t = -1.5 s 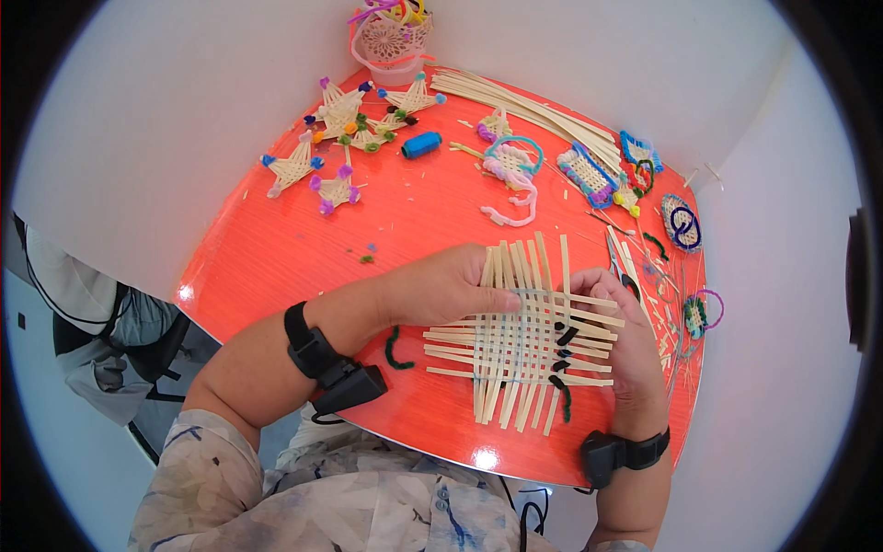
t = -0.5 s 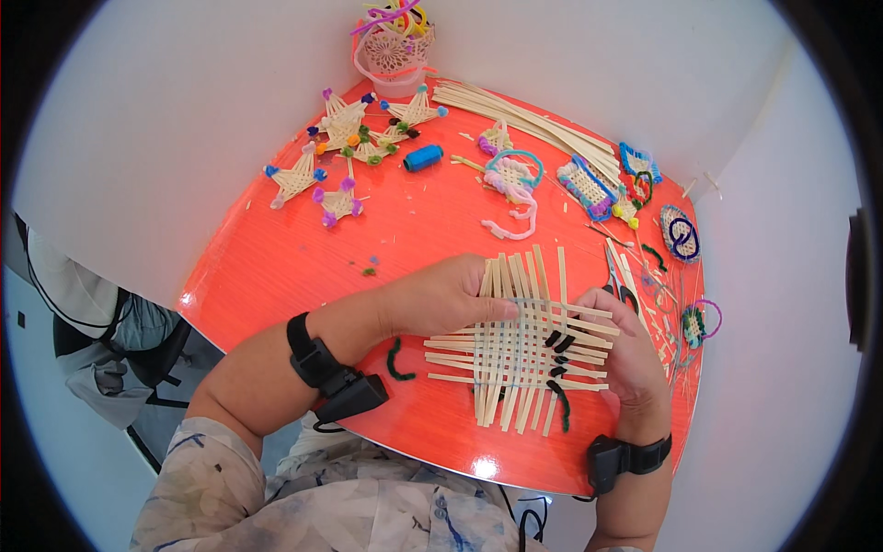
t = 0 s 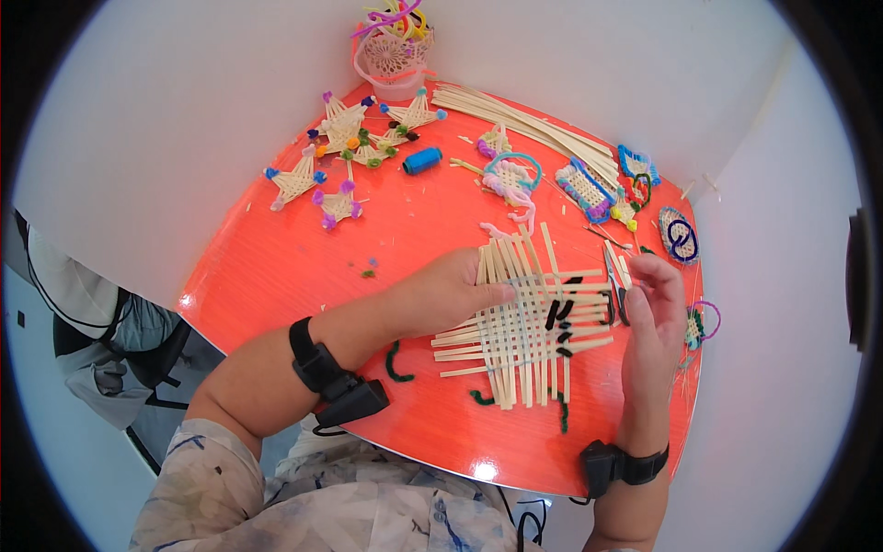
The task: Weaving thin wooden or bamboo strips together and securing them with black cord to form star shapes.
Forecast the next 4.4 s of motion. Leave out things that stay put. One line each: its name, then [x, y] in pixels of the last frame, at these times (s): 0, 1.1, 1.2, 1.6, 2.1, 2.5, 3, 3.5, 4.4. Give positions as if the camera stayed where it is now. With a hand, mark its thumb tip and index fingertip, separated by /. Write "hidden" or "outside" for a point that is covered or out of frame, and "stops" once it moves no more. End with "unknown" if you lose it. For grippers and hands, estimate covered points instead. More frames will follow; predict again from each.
woven bamboo strip lattice: [521, 320] [523, 299] [522, 298] [528, 318] [521, 330] [523, 338] [514, 339] [506, 351] [505, 349]
black pipe cleaner: [559, 313] [559, 296] [550, 292] [558, 316] [545, 316] [555, 335] [545, 337] [539, 353] [535, 349]
left hand: [519, 295]/[534, 293] [511, 273]/[523, 270] [509, 271]/[522, 268] [523, 291]/[535, 288] [519, 299]/[531, 288] [522, 307]/[532, 299] [519, 306]/[532, 300] [511, 321]/[528, 321] [516, 321]/[524, 324]
right hand: [617, 293]/[622, 271] [559, 364]/[582, 350] [578, 348]/[606, 328] [580, 313]/[577, 283] [607, 298]/[573, 289] [564, 323]/[572, 302] [571, 321]/[558, 313] [569, 326]/[562, 324] [564, 325]/[549, 337]

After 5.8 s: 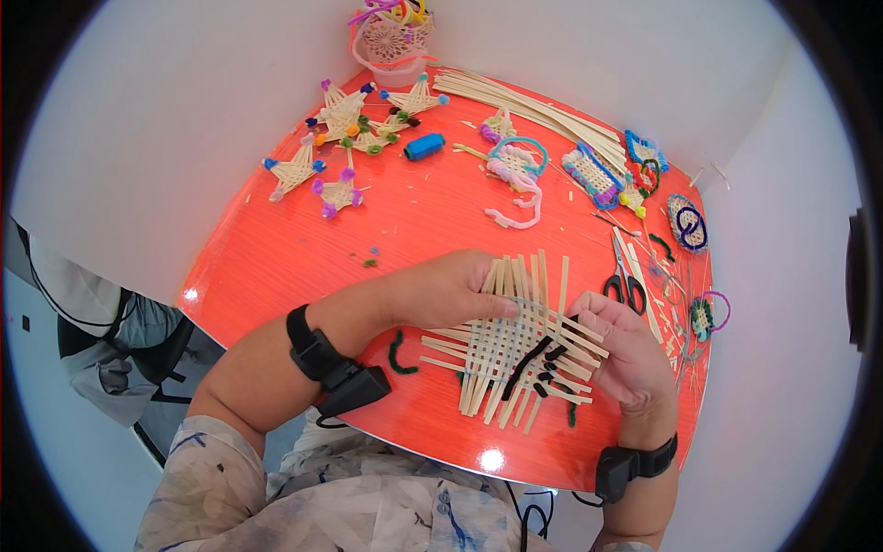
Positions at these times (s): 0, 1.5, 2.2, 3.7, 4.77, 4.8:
woven bamboo strip lattice: [509, 345] [509, 349] [516, 337] [529, 304] [532, 296] [533, 297]
black pipe cleaner: [545, 345] [545, 353] [552, 339] [552, 299] [546, 277] [546, 278]
left hand: [517, 315]/[533, 314] [521, 317]/[535, 317] [522, 309]/[532, 310] [523, 275]/[539, 270] [520, 270]/[532, 265] [521, 270]/[533, 265]
right hand: [586, 303]/[577, 315] [585, 324]/[578, 316] [575, 306]/[567, 306] [568, 309]/[557, 284] [594, 294]/[595, 263] [588, 296]/[591, 265]

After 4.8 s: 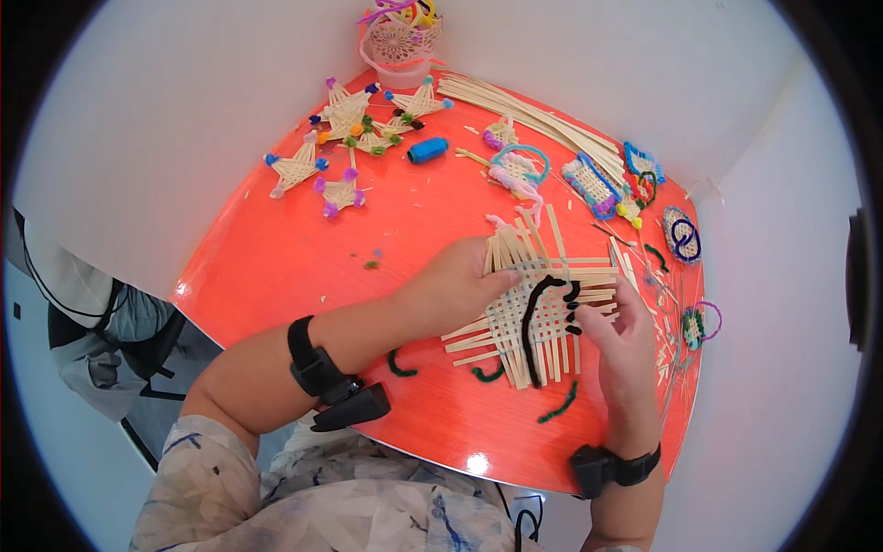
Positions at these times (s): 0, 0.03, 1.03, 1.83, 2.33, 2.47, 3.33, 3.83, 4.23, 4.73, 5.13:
woven bamboo strip lattice: [531, 302] [532, 303] [533, 315] [535, 312] [529, 301] [530, 302] [525, 331] [522, 347] [522, 348] [522, 351] [519, 361]
black pipe cleaner: [545, 284] [546, 285] [549, 304] [608, 290] [580, 277] [597, 287] [603, 305] [593, 325] [594, 326] [597, 330] [593, 358]
left hand: [520, 277]/[532, 272] [521, 277]/[533, 272] [529, 288]/[549, 279] [527, 288]/[544, 279] [519, 274]/[532, 268] [520, 276]/[535, 272] [527, 307]/[545, 298] [522, 318]/[548, 304] [526, 322]/[547, 309] [529, 321]/[542, 314] [528, 334]/[540, 325]
right hand: [592, 302]/[594, 272] [587, 304]/[589, 274] [566, 305]/[572, 285] [602, 302]/[616, 302] [578, 306]/[612, 290] [571, 306]/[589, 296] [586, 310]/[598, 281] [596, 310]/[574, 299] [575, 324]/[565, 301] [590, 314]/[569, 312] [577, 319]/[551, 325]

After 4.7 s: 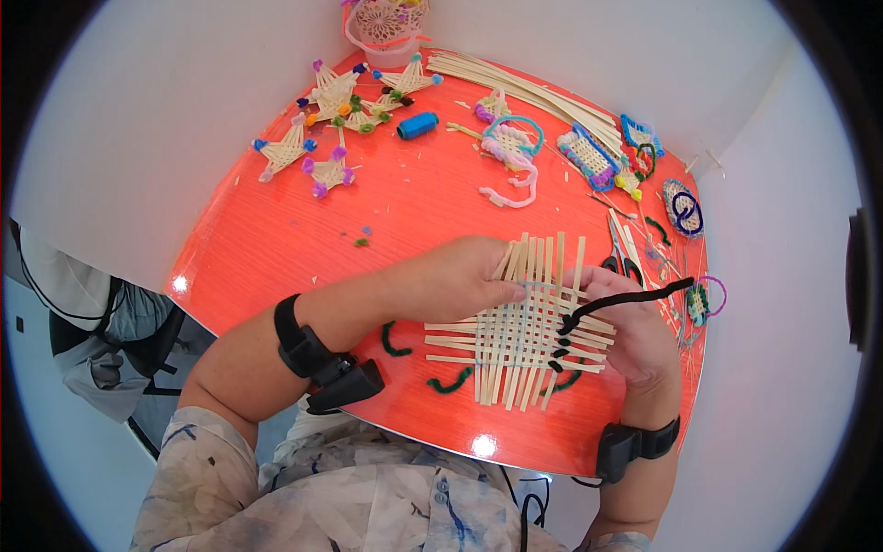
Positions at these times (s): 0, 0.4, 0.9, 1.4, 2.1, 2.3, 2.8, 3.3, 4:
woven bamboo strip lattice: [520, 327] [518, 338] [523, 333] [525, 334] [523, 308] [525, 320] [517, 344] [519, 342] hidden
black pipe cleaner: [597, 304] [595, 333] [599, 320] [590, 306] [595, 270] [610, 294] [595, 343] [601, 337] [610, 297]
left hand: [526, 296]/[540, 288] [526, 309]/[538, 299] [530, 306]/[546, 297] [527, 303]/[527, 304] [522, 281]/[522, 284] [524, 288]/[522, 292] [525, 309]/[518, 307] [521, 309]/[511, 310] unknown
right hand: [590, 287]/[568, 285] [577, 292]/[550, 300] [584, 286]/[560, 292] [586, 283]/[568, 293] [640, 262]/[629, 225] [645, 253]/[638, 219] [607, 286]/[600, 286] [630, 264]/[622, 266] [675, 233]/[669, 230]

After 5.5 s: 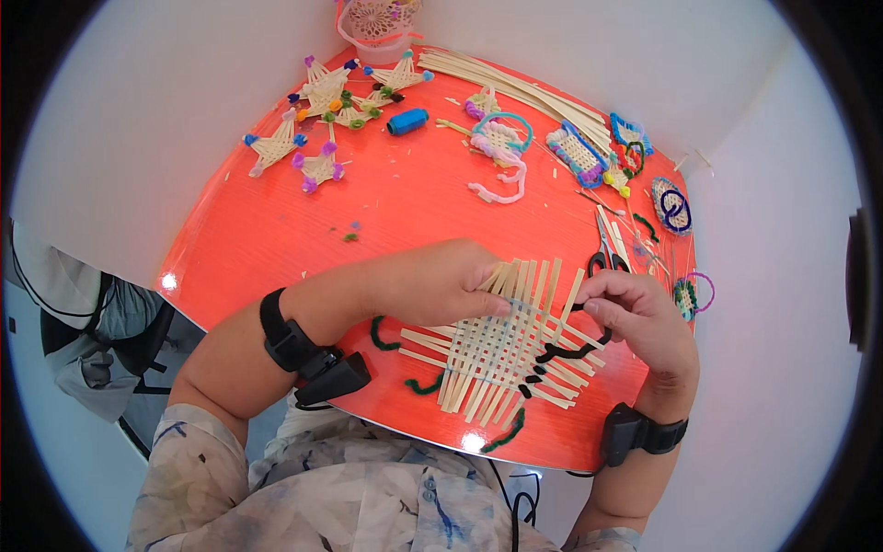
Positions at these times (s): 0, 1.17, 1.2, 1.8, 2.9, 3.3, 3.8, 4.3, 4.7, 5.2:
woven bamboo strip lattice: [501, 345] [494, 359] [494, 359] [499, 351] [499, 343] [518, 282] [520, 287] [526, 300] [517, 299] [511, 272]
black pipe cleaner: [573, 353] [562, 375] [562, 375] [569, 364] [567, 365] [567, 258] [553, 251] [596, 271] [589, 268] [560, 239]
left hand: [507, 312]/[500, 310] [508, 329]/[502, 324] [508, 330]/[501, 325] [505, 324]/[498, 321] [503, 317]/[496, 313] [508, 252]/[518, 251] [513, 260]/[523, 260] [516, 269]/[525, 269] [510, 269]/[517, 269] [499, 242]/[510, 243]
right hand: [591, 306]/[578, 304] [552, 331]/[547, 334] [549, 331]/[545, 335] [559, 322]/[557, 323] [556, 302]/[546, 286] [591, 261]/[604, 253] [510, 325]/[503, 317] [700, 286]/[691, 282] [691, 264]/[684, 258] [586, 261]/[612, 242]

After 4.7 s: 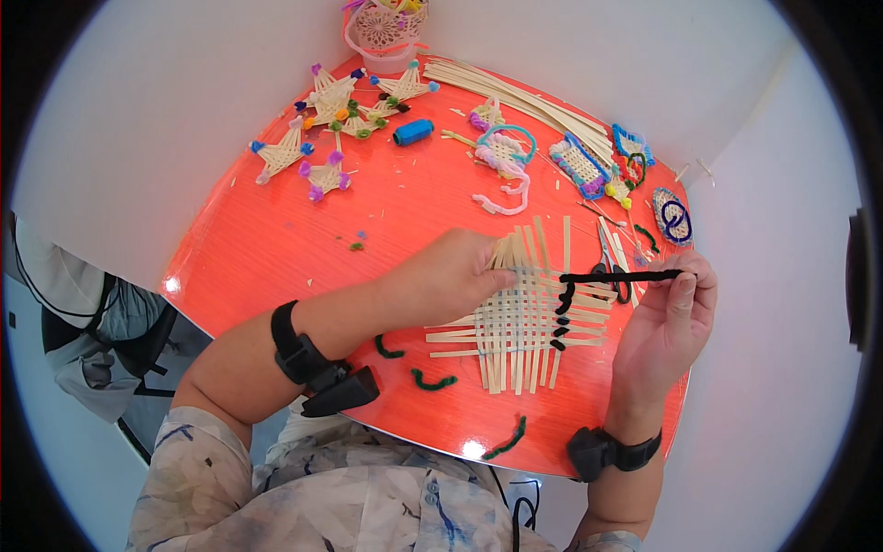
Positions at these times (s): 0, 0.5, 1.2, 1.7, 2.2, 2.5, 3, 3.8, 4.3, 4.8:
woven bamboo strip lattice: [519, 309] [513, 282] [516, 276] [523, 284] [521, 283] [520, 285] [518, 294] [521, 311] [521, 310] [526, 301]
black pipe cleaner: [589, 279] [562, 250] [555, 253] [567, 254] [567, 256] [568, 258] [573, 263] [568, 316] [567, 314] [574, 311]
left hand: [512, 280]/[519, 279] [502, 253]/[513, 253] [506, 247]/[513, 250] [518, 258]/[530, 260] [512, 257]/[523, 257] [513, 258]/[525, 256] [508, 259]/[517, 262] [517, 278]/[507, 265] [517, 277]/[516, 269] [519, 260]/[514, 252]
right hand: [689, 275]/[682, 269] [586, 272]/[612, 253] [553, 277]/[564, 261] [565, 266]/[572, 253] [573, 267]/[574, 251] [571, 270]/[571, 253] [590, 281]/[598, 269] [570, 287]/[582, 297] [571, 294]/[577, 295] [578, 285]/[584, 293]

